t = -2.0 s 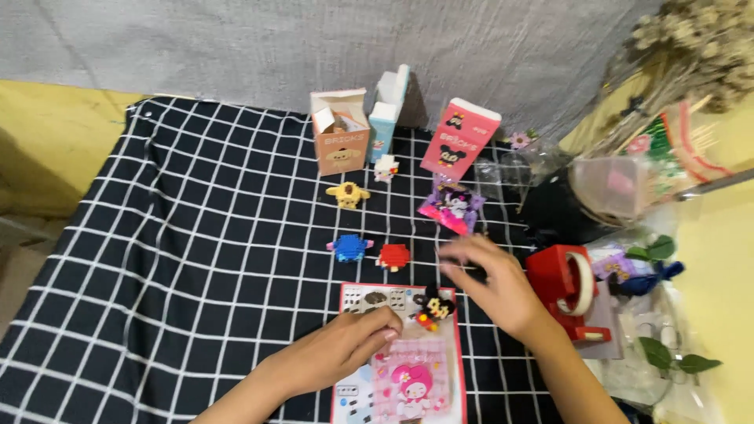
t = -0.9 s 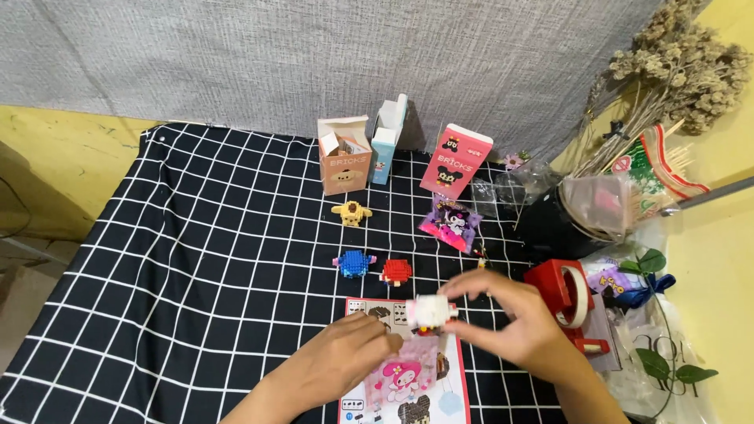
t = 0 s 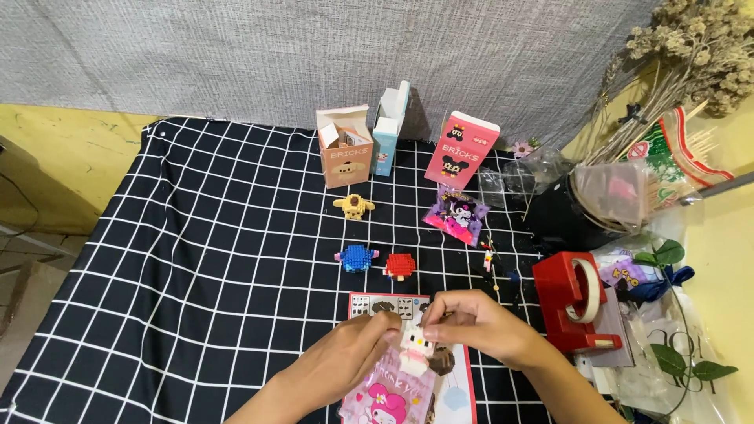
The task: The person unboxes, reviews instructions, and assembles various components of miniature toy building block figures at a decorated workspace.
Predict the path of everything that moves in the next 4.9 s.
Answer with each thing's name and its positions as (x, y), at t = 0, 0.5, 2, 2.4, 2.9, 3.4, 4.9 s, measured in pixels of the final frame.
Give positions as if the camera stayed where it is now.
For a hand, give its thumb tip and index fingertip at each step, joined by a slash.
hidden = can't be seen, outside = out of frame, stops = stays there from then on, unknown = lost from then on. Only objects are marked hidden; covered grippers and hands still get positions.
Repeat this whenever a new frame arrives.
white Hello Kitty brick figure: (416, 349) (393, 360) (415, 341) (426, 328) (432, 346) (438, 365) hidden
pink My Melody plastic bag: (386, 397) (387, 393) (417, 342) (425, 335) (433, 351) (435, 362) (420, 376)
left hand: (389, 340)/(397, 332) (391, 326)/(392, 326) (418, 364)/(413, 338) (413, 342)/(416, 309) (418, 374)/(419, 351) (414, 369)/(423, 362) (396, 398)/(376, 408)
right hand: (425, 333)/(428, 335) (416, 333)/(403, 347) (450, 348)/(448, 329) (455, 340)/(449, 339) (464, 366)/(458, 346) (462, 374)/(457, 367) (451, 402)/(469, 415)

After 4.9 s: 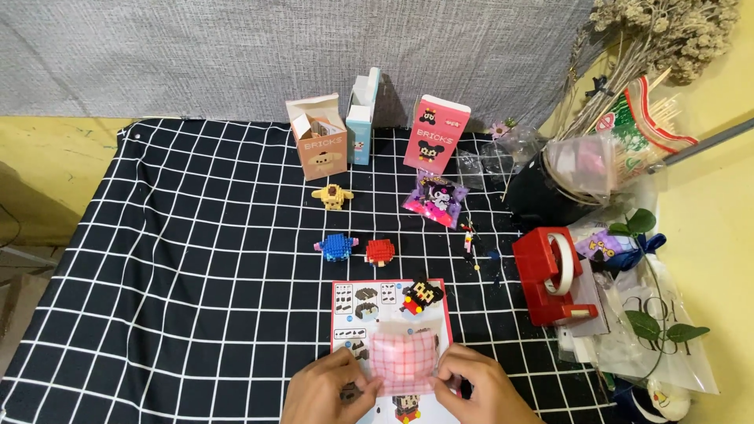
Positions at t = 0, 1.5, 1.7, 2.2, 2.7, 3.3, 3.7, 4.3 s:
pink My Melody plastic bag: (404, 359) (405, 331) (406, 337) (419, 329) (416, 323) (426, 226) stops
left hand: (381, 381)/(362, 393) (385, 303)/(391, 306) (382, 306)/(389, 305) (380, 313)/(377, 283) (388, 317)/(373, 283) (328, 269)/(311, 242) (336, 270)/(325, 234) (339, 268)/(337, 240)
right hand: (434, 382)/(451, 393) (437, 314)/(424, 308) (439, 315)/(423, 317) (447, 308)/(434, 303) (447, 305)/(435, 302) (456, 227)/(450, 215) (448, 244)/(458, 210) (630, 253)/(605, 245)

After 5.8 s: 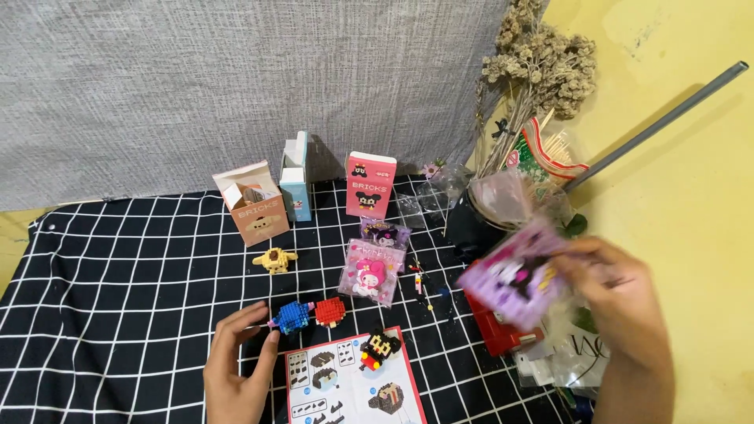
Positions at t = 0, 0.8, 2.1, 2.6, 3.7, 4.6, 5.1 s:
purple Kuromi plastic bag: (520, 276) (362, 384) outside outside outside outside outside
Mickey Mouse brick figure: (378, 350) (378, 350) (378, 350) (373, 355) (368, 388) (369, 383) (378, 333)
left hand: (272, 335)/(267, 310) (357, 393)/(321, 344) (364, 423)/(372, 411) (335, 390)/(314, 405) (345, 390)/(326, 399) (347, 394)/(348, 370) (350, 398)/(354, 401)
right hand: (559, 264)/(554, 253) (405, 358)/(393, 312) (404, 383)/(396, 378) (376, 372)/(373, 335) (366, 405)/(353, 377) (370, 398)/(353, 366) (382, 342)/(367, 311)

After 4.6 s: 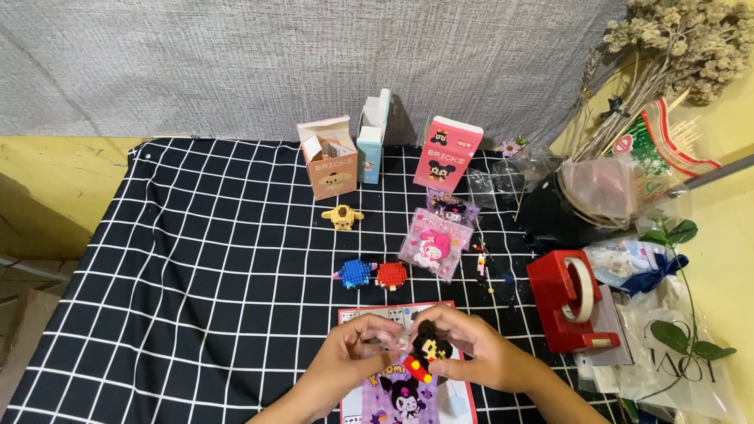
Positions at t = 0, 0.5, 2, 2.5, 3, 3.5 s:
purple Kuromi plastic bag: (399, 397) (399, 396) (384, 384) (383, 387) (400, 376) (400, 377)
Mickey Mouse brick figure: (428, 351) (439, 304) (403, 350) (398, 364) (405, 349) (401, 357)
left hand: (400, 356)/(403, 334) (406, 361)/(408, 365) (395, 340)/(380, 345) (396, 343)/(385, 348) (405, 369)/(396, 313) (411, 377)/(400, 313)
right hand: (427, 365)/(411, 331) (442, 314)/(429, 281) (412, 376)/(405, 328) (417, 368)/(407, 354) (433, 341)/(429, 340) (426, 356)/(418, 353)

